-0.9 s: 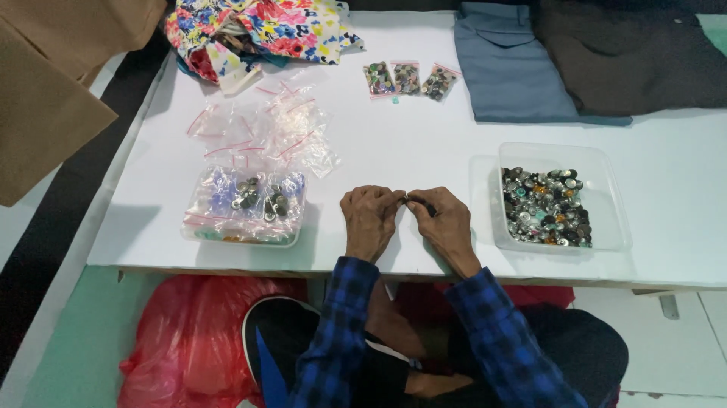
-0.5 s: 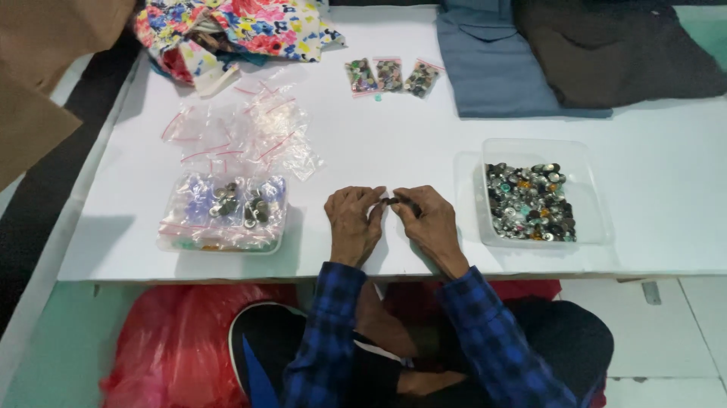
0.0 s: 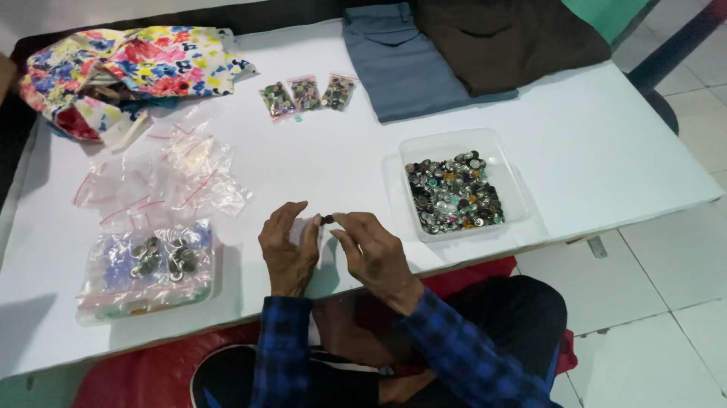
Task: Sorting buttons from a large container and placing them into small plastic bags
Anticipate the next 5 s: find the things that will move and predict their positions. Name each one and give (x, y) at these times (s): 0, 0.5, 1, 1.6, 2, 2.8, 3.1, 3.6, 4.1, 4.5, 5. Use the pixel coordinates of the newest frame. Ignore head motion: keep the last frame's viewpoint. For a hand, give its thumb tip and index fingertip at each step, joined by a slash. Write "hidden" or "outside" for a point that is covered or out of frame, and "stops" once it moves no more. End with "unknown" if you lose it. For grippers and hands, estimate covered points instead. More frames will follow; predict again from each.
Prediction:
left hand: (316, 218)/(304, 203) (448, 195)/(447, 195) (459, 202)/(457, 203) (463, 189)/(465, 192) (450, 181)/(455, 178) (315, 231)/(312, 230) (316, 233)/(316, 230) (316, 235)/(306, 219) (318, 231)/(314, 224) (321, 232)/(314, 219) (316, 232)/(312, 218)
right hand: (336, 232)/(334, 216) (468, 187)/(455, 190) (486, 179)/(478, 174) (491, 175)/(478, 163) (468, 166)/(462, 158) (336, 228)/(333, 222) (332, 226)/(329, 219) (330, 229)/(331, 210) (329, 229)/(327, 214) stops

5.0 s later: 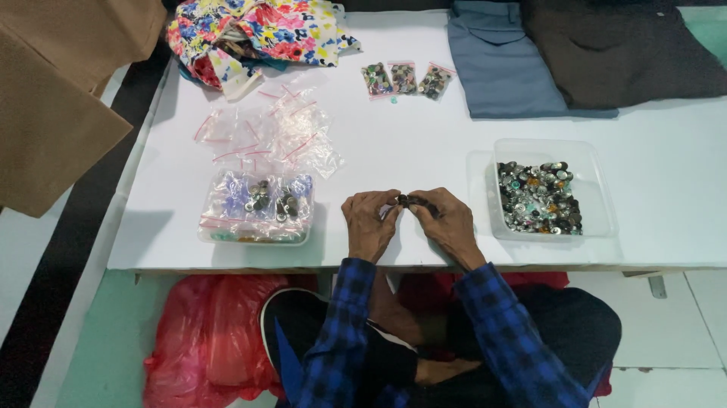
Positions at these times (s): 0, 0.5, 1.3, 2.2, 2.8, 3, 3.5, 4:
left hand: (401, 207)/(399, 194) (402, 211)/(399, 195) (494, 215)/(497, 210) (510, 188)/(521, 181) (526, 195)/(528, 182) (523, 196)/(524, 191) stops
right hand: (414, 206)/(412, 194) (415, 207)/(416, 194) (540, 190)/(539, 184) (533, 200)/(525, 188) (544, 194)/(539, 182) (546, 193)/(539, 182) (577, 188)/(565, 180) (573, 182)/(560, 171)

